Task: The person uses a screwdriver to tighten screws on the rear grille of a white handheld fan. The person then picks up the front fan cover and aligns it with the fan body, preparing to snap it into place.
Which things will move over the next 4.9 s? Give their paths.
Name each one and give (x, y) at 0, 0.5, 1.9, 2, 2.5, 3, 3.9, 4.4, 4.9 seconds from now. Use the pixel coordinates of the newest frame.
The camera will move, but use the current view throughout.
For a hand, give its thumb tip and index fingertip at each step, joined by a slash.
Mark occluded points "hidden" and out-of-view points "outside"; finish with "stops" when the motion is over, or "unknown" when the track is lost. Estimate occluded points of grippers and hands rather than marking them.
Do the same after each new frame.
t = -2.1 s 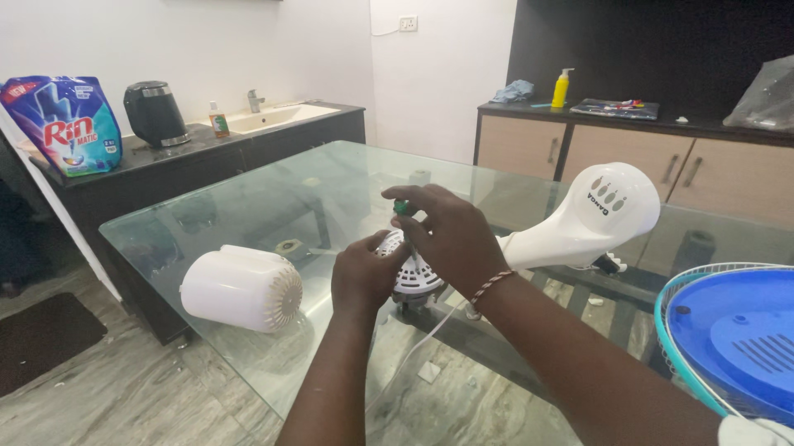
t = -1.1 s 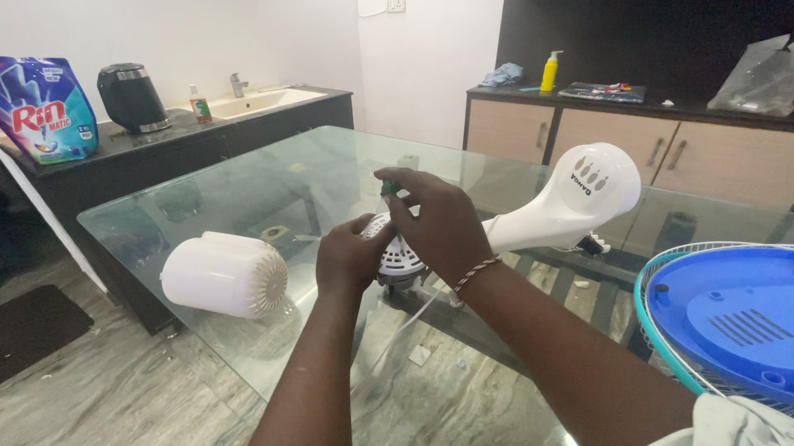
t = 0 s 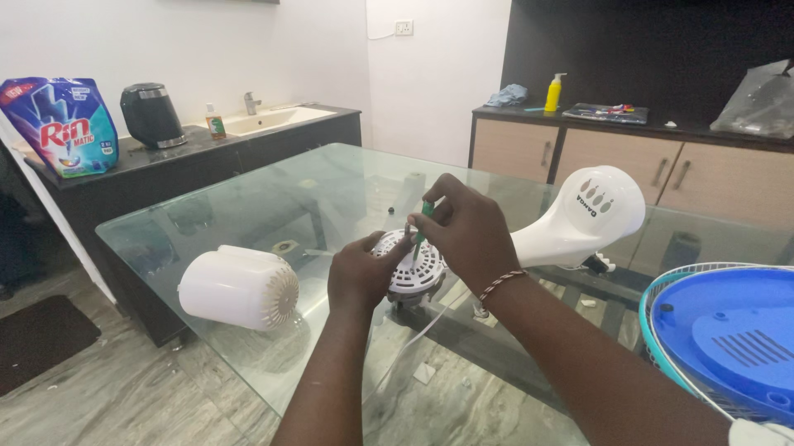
green-handled screwdriver: (422, 232) (437, 236) (469, 405) (472, 406) (460, 409) (442, 381) (426, 359) stops
white fan body with motor and grille: (527, 245) (533, 243) (500, 263) (499, 262) (495, 263) (494, 263) stops
left hand: (412, 240)/(390, 237) (414, 245)/(394, 242) (430, 334)/(388, 271) (427, 336)/(386, 276) (394, 330)/(380, 308) (388, 326)/(378, 308) (396, 333)/(379, 337) (414, 346)/(397, 348) (416, 352)/(404, 360)
right hand: (412, 218)/(431, 205) (442, 237)/(462, 236) (472, 335)/(449, 332) (471, 335)/(453, 340) (463, 334)/(450, 342) (455, 334)/(460, 329) (459, 344)/(457, 330) (446, 349)/(472, 299) (406, 372)/(457, 279)

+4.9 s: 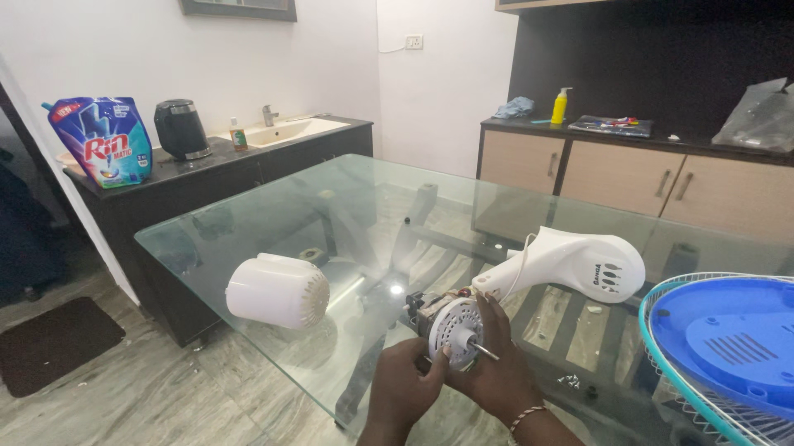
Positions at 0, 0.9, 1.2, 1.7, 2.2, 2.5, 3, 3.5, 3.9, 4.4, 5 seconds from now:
white fan body with motor and grille: (509, 276) (513, 274) (511, 271) (514, 270) (512, 274) (513, 273) (514, 278) (513, 259) (502, 260) (506, 242) (523, 233)
white cup-shaped motor cover: (278, 291) (277, 290) (281, 286) (340, 283) (370, 294) (354, 295) (369, 309) (367, 311) (366, 310) (372, 309) (367, 302)
left hand: (446, 351)/(434, 359) (298, 276)/(231, 308) (296, 274)/(259, 297) (353, 328)/(307, 260) (381, 337)/(336, 265) (379, 331)/(332, 275) (385, 336)/(345, 282) (387, 339)/(347, 286) (384, 340)/(348, 289) (379, 350)/(345, 279) (388, 337)/(331, 274)
right hand: (436, 369)/(481, 289) (434, 371)/(477, 286) (435, 369)/(476, 284) (435, 367)/(477, 282) (436, 368)/(478, 285) (437, 366)/(478, 280) (434, 370)/(470, 284) (428, 331)/(459, 265) (441, 308)/(439, 286) (450, 264)/(450, 260) (446, 185)/(443, 196)

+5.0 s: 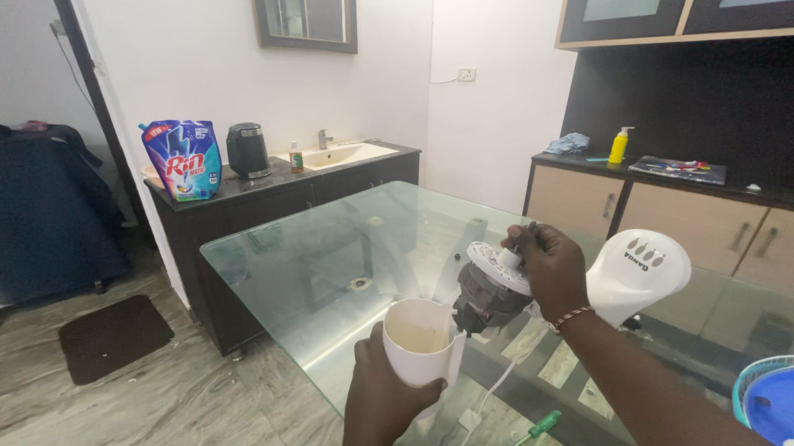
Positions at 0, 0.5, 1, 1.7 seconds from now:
white fan body with motor and grille: (598, 291) (580, 296) (554, 312) (537, 323)
white cup-shaped motor cover: (422, 346) (420, 346) (434, 360) (426, 358)
right hand: (513, 231)/(508, 241) (495, 213)/(488, 228) (458, 231)/(455, 244) (434, 280)/(431, 285)

